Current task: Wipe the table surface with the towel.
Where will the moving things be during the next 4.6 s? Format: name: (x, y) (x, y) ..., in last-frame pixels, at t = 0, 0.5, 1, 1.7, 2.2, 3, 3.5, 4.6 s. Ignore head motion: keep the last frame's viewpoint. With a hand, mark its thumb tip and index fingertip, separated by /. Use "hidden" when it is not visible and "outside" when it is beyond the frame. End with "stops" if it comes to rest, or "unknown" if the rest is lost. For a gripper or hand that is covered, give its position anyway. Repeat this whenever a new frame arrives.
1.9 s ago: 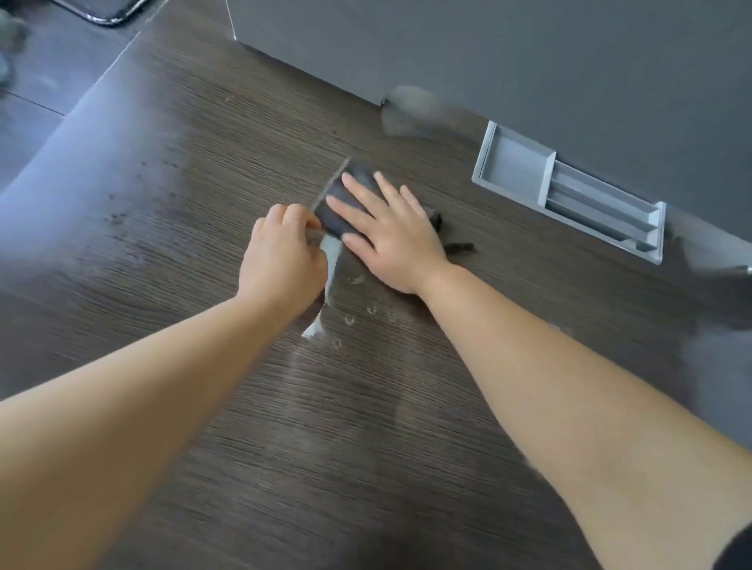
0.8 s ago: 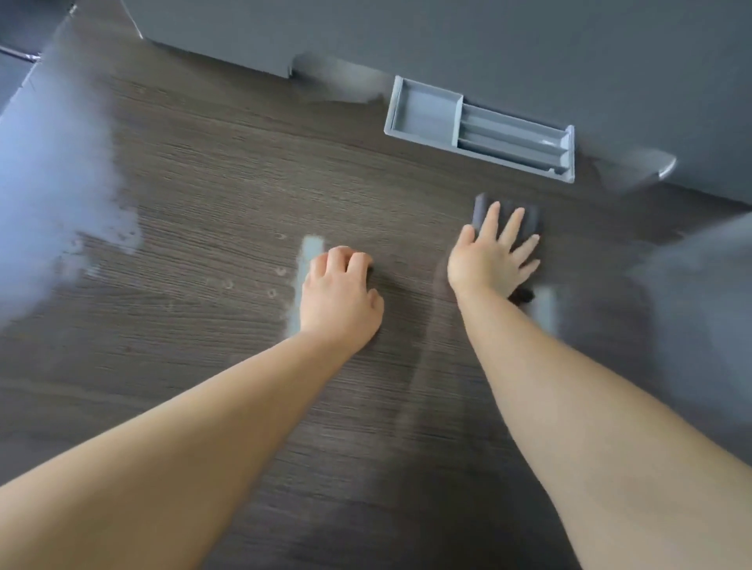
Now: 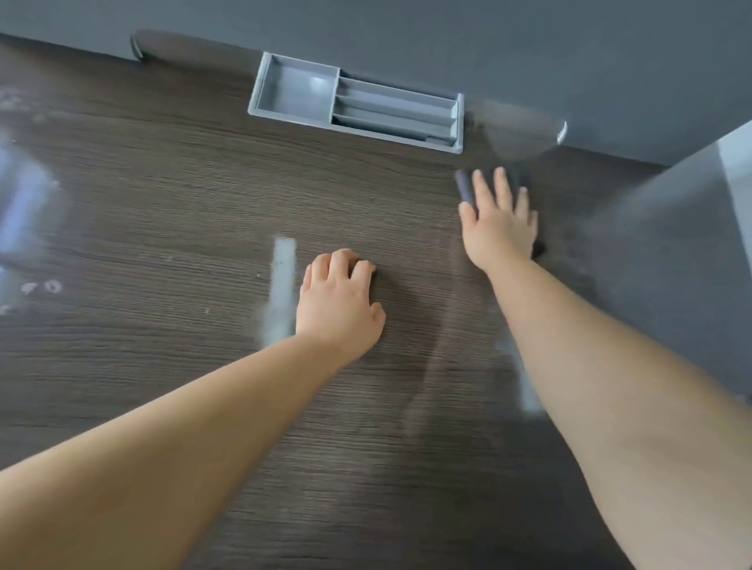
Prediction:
dark gray folded towel: (499, 212) (529, 184) (532, 187) (533, 288) (560, 344) (623, 268) (631, 267) (691, 497)
left hand: (379, 294)/(370, 259) (430, 333)/(415, 231) (430, 336)/(416, 233) (440, 332)/(450, 250) (498, 396)/(493, 320) (538, 405)/(510, 306) (537, 406)/(510, 310) (538, 540)/(540, 464)
right hand: (465, 202)/(477, 172) (501, 175)/(511, 149) (504, 177)/(519, 151) (496, 285)/(505, 251) (526, 337)/(530, 305) (600, 259)/(611, 230) (607, 261)/(616, 232) (660, 481)/(680, 442)

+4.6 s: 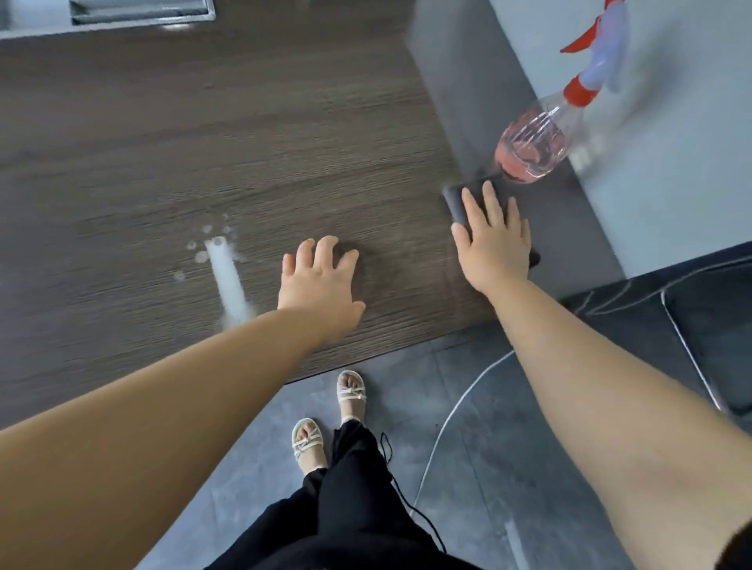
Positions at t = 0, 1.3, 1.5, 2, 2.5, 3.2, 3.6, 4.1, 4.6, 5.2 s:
dark gray folded towel: (486, 224) (214, 344) (308, 232) (269, 216) (267, 267) (99, 345) (193, 278) (176, 230) (139, 175) outside
left hand: (364, 296)/(352, 241) (123, 362)/(104, 314) (119, 377)/(106, 318) (89, 404)/(54, 353) (50, 413)/(48, 358) outside outside outside outside outside
right hand: (459, 222)/(469, 188) (198, 386)/(180, 354) (275, 248)/(271, 211) (233, 232)/(230, 195) (238, 291)/(230, 254) (55, 376)/(53, 325) (141, 283)/(165, 240) (126, 231)/(149, 193) (92, 181)/(110, 144) outside

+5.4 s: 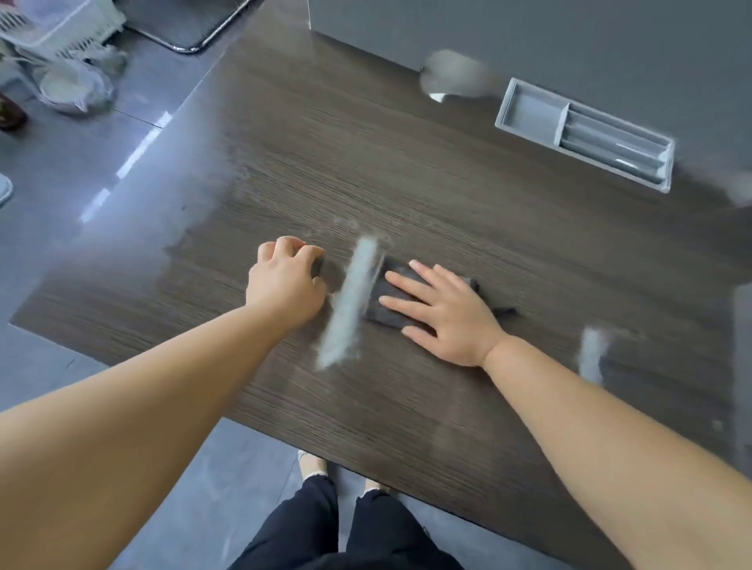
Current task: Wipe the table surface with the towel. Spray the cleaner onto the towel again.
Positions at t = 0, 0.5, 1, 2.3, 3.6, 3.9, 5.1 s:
dark gray folded towel: (421, 299) (413, 255) (406, 212) (272, 260) outside outside outside
left hand: (316, 275)/(318, 244) (314, 240)/(310, 211) (309, 224)/(300, 202) (222, 303)/(220, 289) (652, 464)/(647, 434) (683, 441)/(674, 414) outside
right hand: (403, 324)/(385, 296) (394, 280)/(386, 249) (388, 238)/(375, 214) (247, 288)/(236, 249) outside (736, 466)/(720, 421) outside

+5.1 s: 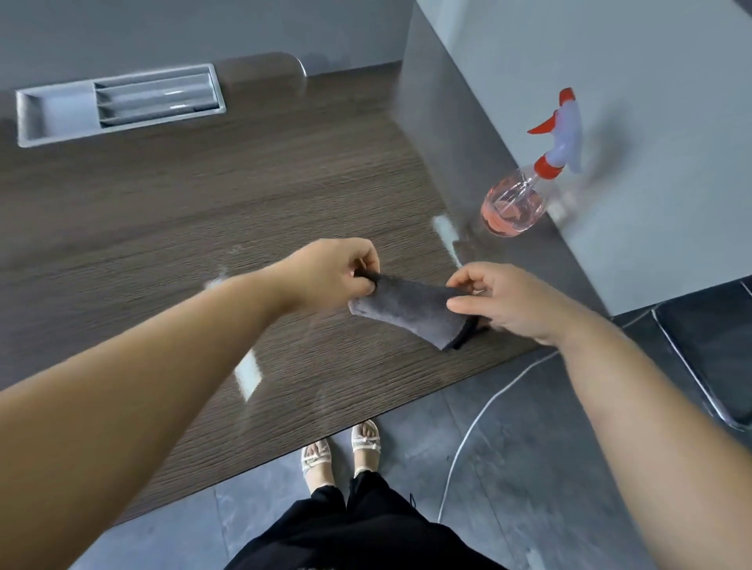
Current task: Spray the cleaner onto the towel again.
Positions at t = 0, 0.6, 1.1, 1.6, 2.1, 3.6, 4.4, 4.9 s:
dark gray folded towel: (414, 308) (370, 298) (374, 316) (326, 263) stops
pink spray bottle with red trigger: (532, 182) (532, 182) (532, 182) (532, 182) (533, 181) (399, 311) (424, 340) (434, 328)
left hand: (367, 283)/(376, 282) (328, 257)/(340, 251) (332, 388)/(338, 341) (323, 283)/(316, 257) (363, 296)/(335, 262) (323, 333)/(318, 285) (321, 338)/(319, 286) (320, 338)/(319, 286)
right hand: (444, 301)/(443, 295) (406, 258)/(399, 251) (407, 344)/(397, 319) (361, 279)/(369, 252) (509, 181)/(563, 178) (337, 272)/(333, 262) (360, 306)/(354, 297) (374, 292)/(368, 283)

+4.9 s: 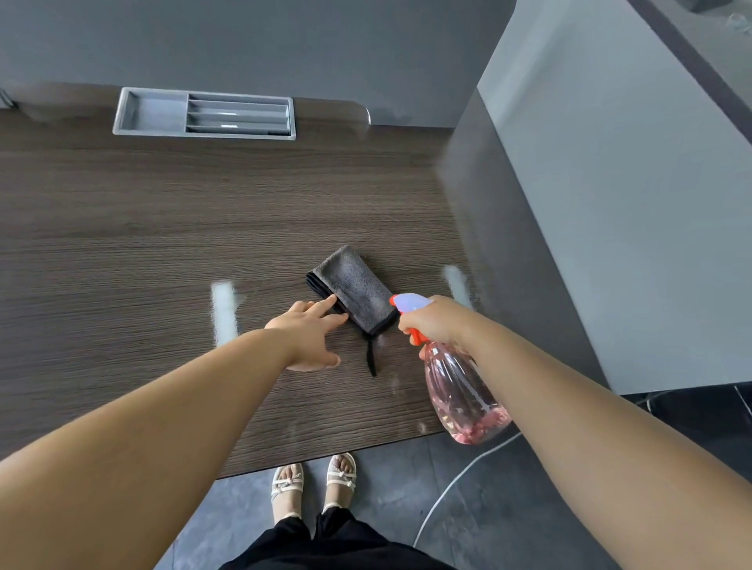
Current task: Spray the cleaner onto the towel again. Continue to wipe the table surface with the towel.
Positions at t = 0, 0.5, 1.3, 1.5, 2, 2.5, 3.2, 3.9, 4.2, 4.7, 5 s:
dark gray folded towel: (354, 290) (354, 290) (354, 290) (354, 290) (354, 288) (349, 286) (358, 290) (391, 300) (393, 297) (420, 261) (372, 238)
pink spray bottle with red trigger: (450, 370) (409, 328) (414, 367) (435, 381) (488, 347) (554, 252) stops
left hand: (341, 358)/(349, 309) (341, 357)/(349, 308) (341, 360)/(349, 309) (340, 354)/(346, 310) (390, 335)/(387, 301) (401, 319)/(391, 289) (351, 316)/(355, 294) (319, 308)/(319, 282) (321, 309)/(316, 279) (320, 263)/(319, 240) (319, 233)/(316, 212)
right hand: (401, 325)/(395, 316) (364, 284)/(370, 288) (367, 322)/(369, 324) (389, 334)/(391, 334) (479, 280)/(481, 263) (567, 210)/(562, 227) (413, 299)/(423, 280) (368, 326)/(377, 297) (370, 315)/(365, 286) (401, 259)/(400, 237) (356, 247)/(345, 225)

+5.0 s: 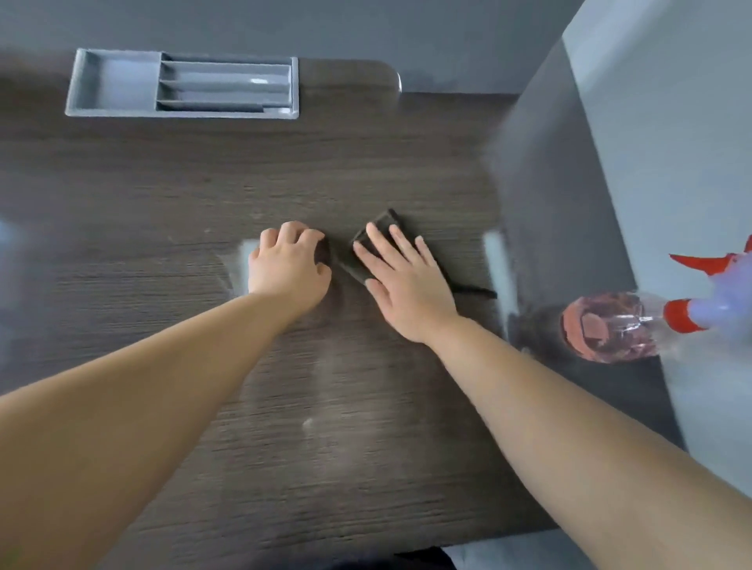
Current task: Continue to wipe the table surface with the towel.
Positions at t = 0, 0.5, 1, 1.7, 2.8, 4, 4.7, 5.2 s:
dark gray folded towel: (392, 257) (396, 165) (392, 129) (375, 171) (417, 408) (311, 483) (327, 402) (322, 362)
left hand: (321, 258)/(319, 226) (337, 240)/(304, 198) (336, 238)/(303, 195) (294, 237)/(289, 214) (335, 437)/(340, 398) (187, 493)/(165, 446) (143, 467)/(130, 424) (104, 447)/(67, 401)
right hand: (369, 278)/(357, 245) (381, 172)/(367, 144) (371, 125)/(367, 99) (355, 184)/(345, 153) (389, 428)/(383, 381) (273, 515)/(274, 451) (299, 412)/(296, 368) (278, 349)/(304, 308)

